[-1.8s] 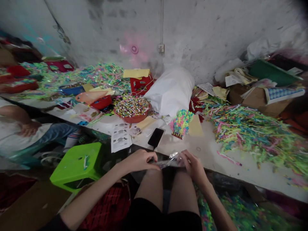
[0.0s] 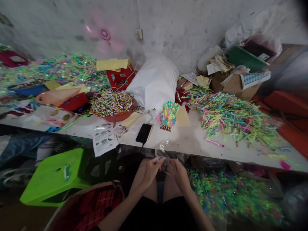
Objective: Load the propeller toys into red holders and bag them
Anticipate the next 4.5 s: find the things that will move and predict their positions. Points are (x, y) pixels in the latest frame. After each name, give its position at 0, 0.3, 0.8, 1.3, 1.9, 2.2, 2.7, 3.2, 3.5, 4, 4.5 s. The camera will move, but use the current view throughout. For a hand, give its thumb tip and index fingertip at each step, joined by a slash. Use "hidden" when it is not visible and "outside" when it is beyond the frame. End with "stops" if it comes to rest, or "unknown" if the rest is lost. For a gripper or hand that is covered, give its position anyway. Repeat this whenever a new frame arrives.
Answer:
clear plastic bag: (167, 163) (169, 165) (177, 178) (164, 176) (168, 168) (172, 169) (175, 172) (167, 167) (163, 169) (177, 171) (164, 169)
left hand: (164, 158)/(160, 167) (161, 166)/(161, 155) (175, 173)/(171, 178) (154, 165)/(155, 162) (158, 164)/(160, 167) (161, 167)/(162, 170) (170, 183)/(170, 174) (160, 159)/(158, 158) (153, 158)/(154, 152) (170, 179)/(168, 176) (154, 160)/(157, 156)
right hand: (173, 163)/(169, 160) (169, 167)/(166, 164) (184, 167)/(181, 168) (170, 180)/(171, 182) (179, 173)/(178, 170) (183, 172)/(181, 169) (182, 167)/(180, 161) (172, 174)/(171, 173) (171, 181)/(171, 181) (186, 162)/(186, 161) (175, 171)/(172, 172)

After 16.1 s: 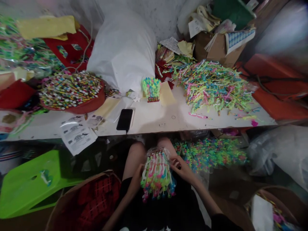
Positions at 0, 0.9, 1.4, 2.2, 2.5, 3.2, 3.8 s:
clear plastic bag: (158, 157) (159, 157) (159, 160) (160, 164) (162, 155) (204, 160) (193, 160)
bunch of propeller toys in red holders: (158, 175) (162, 174) (160, 176) (160, 160) (162, 155) (203, 158) (193, 157)
right hand: (172, 165)/(170, 160) (172, 160)/(171, 161) (175, 172)/(173, 172) (178, 163)/(178, 175) (185, 156)/(189, 170) (211, 166)/(219, 147) (198, 153)/(194, 151)

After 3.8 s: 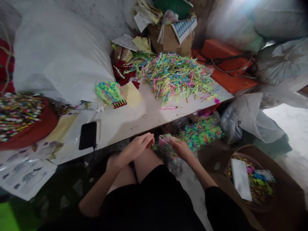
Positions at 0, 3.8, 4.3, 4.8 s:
clear plastic bag: hidden hidden (58, 123) (9, 112)
left hand: (153, 136)/(154, 145) (76, 139)/(72, 134) (56, 125)/(55, 123) outside

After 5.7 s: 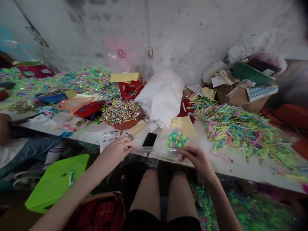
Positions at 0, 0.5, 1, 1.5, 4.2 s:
clear plastic bag: (156, 148) (161, 185) (177, 187) (173, 183) (169, 189)
left hand: (135, 147)/(134, 149) (140, 157)/(141, 148) (171, 167)/(166, 170) (166, 174)/(166, 175) unknown
right hand: (180, 151)/(177, 153) (188, 150)/(200, 160) (181, 166)/(179, 175) (174, 187)/(188, 190) (175, 196)/(173, 198)

